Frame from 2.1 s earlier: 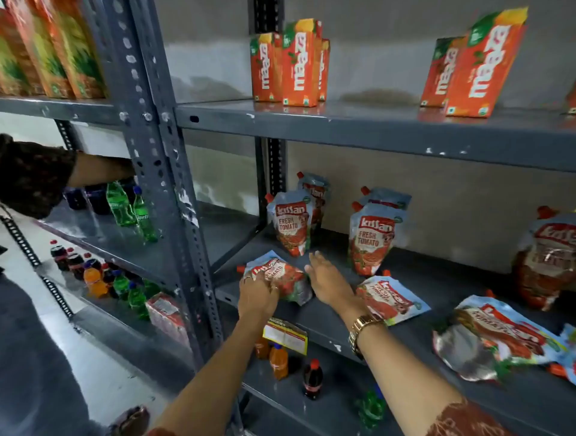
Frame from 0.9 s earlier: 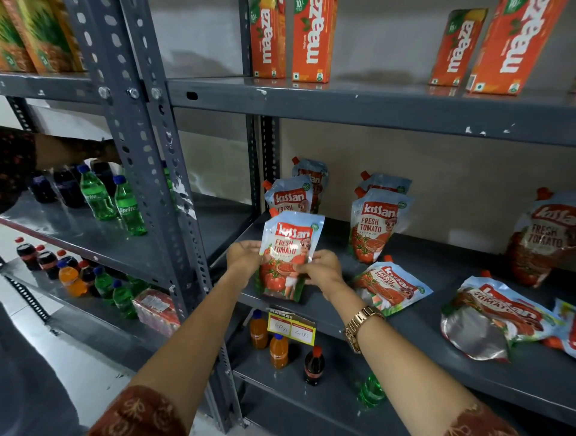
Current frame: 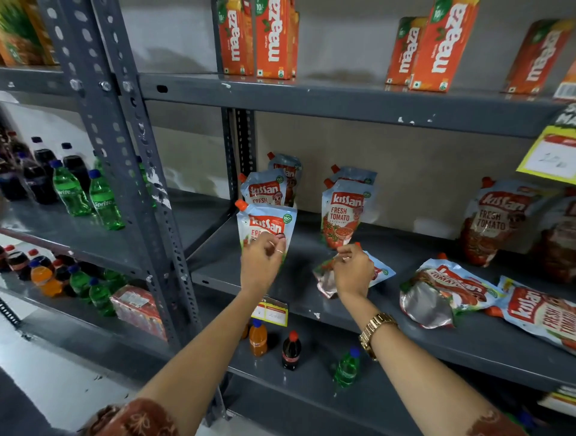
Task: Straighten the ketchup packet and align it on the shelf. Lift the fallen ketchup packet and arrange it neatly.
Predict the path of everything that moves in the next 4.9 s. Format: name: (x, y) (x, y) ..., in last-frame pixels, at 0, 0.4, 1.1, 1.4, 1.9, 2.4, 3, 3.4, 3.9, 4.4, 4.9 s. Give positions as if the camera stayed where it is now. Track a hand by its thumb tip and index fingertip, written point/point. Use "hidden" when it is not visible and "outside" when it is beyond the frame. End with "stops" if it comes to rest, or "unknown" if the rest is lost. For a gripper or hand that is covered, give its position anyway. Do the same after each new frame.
small Kissan ketchup pouch: (351, 271) (353, 272) (357, 260) (357, 258) (352, 260) stops
large Kissan ketchup pouch: (445, 291) (445, 291) (445, 291) (445, 291) (445, 291) (455, 295) (447, 303) (462, 269) (469, 277) stops
large Kissan ketchup pouch: (543, 314) (543, 314) (543, 314) (543, 314) (543, 314) (543, 314) (543, 314) (543, 314) (543, 314) outside outside
left hand: (286, 239)/(282, 247) (332, 268)/(332, 269) (340, 279)/(335, 261) (338, 274)/(338, 259) (373, 253)/(365, 251) (425, 277)/(424, 277) (426, 299)/(414, 299) (423, 287)/(423, 274) (441, 289)/(441, 285) (547, 344)/(549, 349) (569, 341)/(557, 331)
right hand: (346, 261)/(341, 252) (354, 275)/(362, 282) (361, 274)/(372, 268) (370, 275)/(378, 266) (454, 283)/(460, 271) (458, 291)/(478, 306) (455, 304)/(455, 305) (474, 297)/(480, 280) (517, 301)/(511, 288) outside outside

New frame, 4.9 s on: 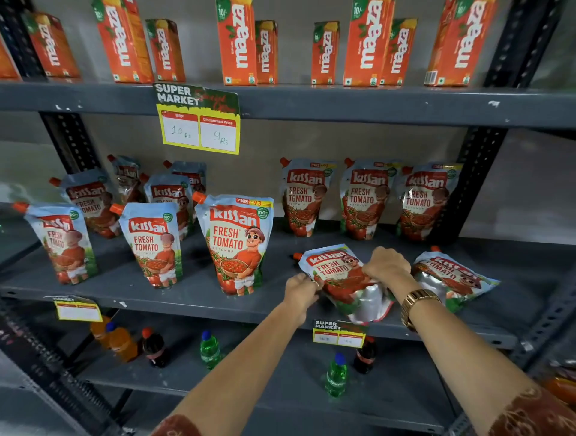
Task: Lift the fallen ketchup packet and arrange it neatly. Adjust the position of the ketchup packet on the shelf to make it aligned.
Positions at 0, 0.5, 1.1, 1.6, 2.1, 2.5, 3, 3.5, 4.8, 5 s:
large Kissan ketchup pouch: (347, 283) (340, 281) (344, 249) stops
large Kissan ketchup pouch: (450, 280) (450, 280) (450, 280) (450, 280) (444, 284) (439, 290) (438, 282) (470, 261) (463, 265) (463, 265)
left hand: (322, 283)/(319, 277) (321, 285)/(321, 277) (317, 254)/(313, 249) (353, 250)/(353, 249) (424, 264)/(416, 268) (434, 288)/(419, 288) (420, 279)/(420, 273) (454, 276)/(446, 264) (356, 257)/(353, 266) (340, 259)/(319, 255)
right hand: (367, 268)/(377, 261) (362, 274)/(358, 275) (379, 264)/(377, 257) (459, 297)/(457, 284) (469, 289)/(466, 293) (455, 280)/(448, 282) (465, 278)/(454, 277) (499, 269)/(483, 268) (428, 265)/(428, 261) (388, 260)/(389, 255)

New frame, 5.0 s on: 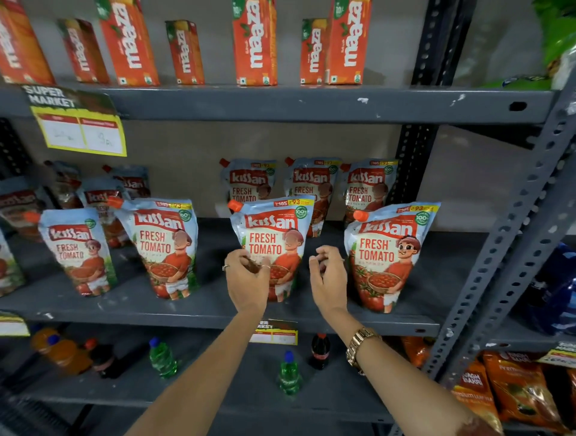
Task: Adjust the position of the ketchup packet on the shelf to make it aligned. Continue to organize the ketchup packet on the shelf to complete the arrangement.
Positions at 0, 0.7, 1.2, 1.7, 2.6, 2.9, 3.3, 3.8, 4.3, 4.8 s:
small Kissan ketchup pouch: (79, 251) (79, 251) (79, 251) (79, 251) (79, 251) (79, 251) (79, 251) (79, 251) (74, 252) (54, 252)
large Kissan ketchup pouch: (162, 247) (162, 247) (162, 247) (162, 247) (196, 251) (206, 254) stops
large Kissan ketchup pouch: (272, 245) (290, 250) (299, 254) stops
left hand: (267, 257)/(247, 254) (286, 270)/(273, 262) (246, 261)/(244, 264) (161, 257)/(150, 259) (187, 269)/(181, 257) (196, 270)/(187, 259) (138, 270)/(137, 272) (71, 267)/(57, 268) (59, 267)/(62, 267) (24, 263)/(32, 264)
right hand: (313, 256)/(316, 251) (300, 267)/(305, 268) (303, 271)/(317, 261) (221, 266)/(226, 255) (217, 274)/(221, 277) (225, 277)/(231, 277) (198, 276)/(204, 273) (115, 284)/(127, 272) (78, 277)/(92, 278) (63, 272)/(79, 262)

